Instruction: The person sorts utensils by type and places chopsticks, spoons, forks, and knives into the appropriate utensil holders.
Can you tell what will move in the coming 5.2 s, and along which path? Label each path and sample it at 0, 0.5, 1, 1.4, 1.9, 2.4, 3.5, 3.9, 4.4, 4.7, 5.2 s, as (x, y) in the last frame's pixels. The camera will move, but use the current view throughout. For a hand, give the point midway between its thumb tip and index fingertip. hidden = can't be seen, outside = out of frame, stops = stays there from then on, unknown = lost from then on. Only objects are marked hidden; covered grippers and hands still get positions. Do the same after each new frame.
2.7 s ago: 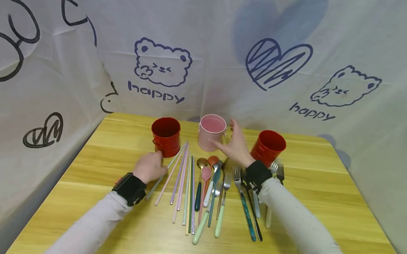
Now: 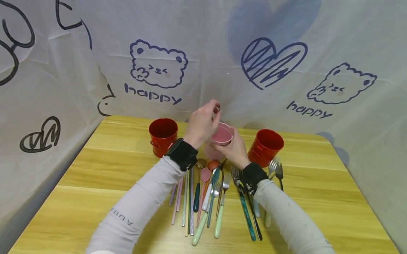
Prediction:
light pink chopstick: (167, 179) (167, 179) (167, 179) (167, 179) (170, 174) (171, 173) (183, 149) (196, 117) (221, 99) (225, 112) (230, 121)
left hand: (218, 112) (212, 128) (197, 141) (180, 156) (174, 165) (175, 171) (184, 146) (195, 118) (217, 105) (221, 117) (208, 128)

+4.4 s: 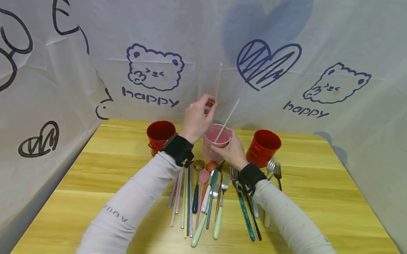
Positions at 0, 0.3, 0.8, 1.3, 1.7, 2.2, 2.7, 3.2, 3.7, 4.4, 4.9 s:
light pink chopstick: (216, 100) (221, 112) (228, 122) stops
lavender chopstick: (176, 179) (176, 179) (176, 179) (176, 179) (176, 179) (176, 176) (176, 176) (174, 173) (172, 169) (184, 143) (202, 106)
left hand: (214, 106) (218, 118) (206, 129) (190, 151) (180, 167) (180, 171) (180, 169) (178, 169) (173, 165) (185, 140) (202, 109)

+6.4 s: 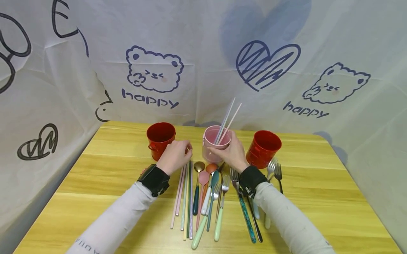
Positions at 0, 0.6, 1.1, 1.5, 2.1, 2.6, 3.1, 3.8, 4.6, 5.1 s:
light pink chopstick: (177, 196) (177, 196) (177, 196) (178, 194) (173, 188) (172, 175) (181, 157) (200, 110) (218, 114) (224, 123)
left hand: (191, 149) (180, 171) (181, 178) (182, 179) (180, 176) (177, 166) (185, 147) (200, 108) (216, 115) (206, 128)

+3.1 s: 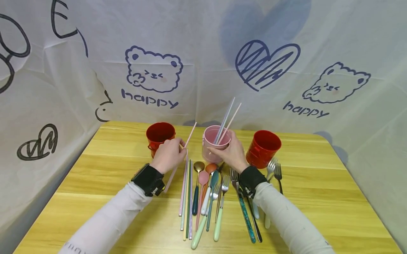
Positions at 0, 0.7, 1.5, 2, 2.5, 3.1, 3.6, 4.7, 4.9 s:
light pink chopstick: (181, 157) (199, 110) (217, 113) (224, 122) stops
left hand: (185, 147) (200, 108) (216, 115) (206, 128) (195, 145) (185, 166) (184, 173) (187, 175) (187, 175)

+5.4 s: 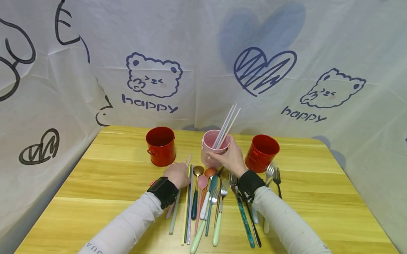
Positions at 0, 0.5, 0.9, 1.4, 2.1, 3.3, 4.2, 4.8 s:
pale green chopstick: (177, 200) (177, 195) (178, 182) (182, 160) (203, 118) (227, 128) stops
left hand: (185, 178) (180, 175) (179, 165) (185, 143) (204, 109) (200, 136) (183, 171) (184, 176)

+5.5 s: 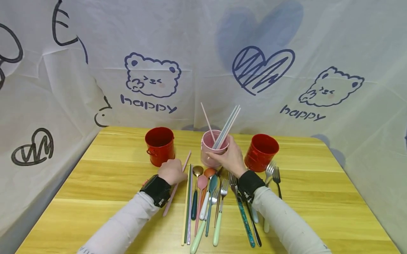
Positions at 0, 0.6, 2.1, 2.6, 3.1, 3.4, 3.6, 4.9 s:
pink chopstick: (177, 183) (183, 158) (213, 119) (202, 128) stops
bunch of yellow, dark green and lavender chopsticks: (188, 205) (188, 205) (188, 205) (188, 205) (188, 205) (188, 205) (188, 205) (175, 188)
left hand: (181, 174) (184, 152) (215, 120) (200, 135) (190, 152) (184, 165) (183, 173) (180, 177)

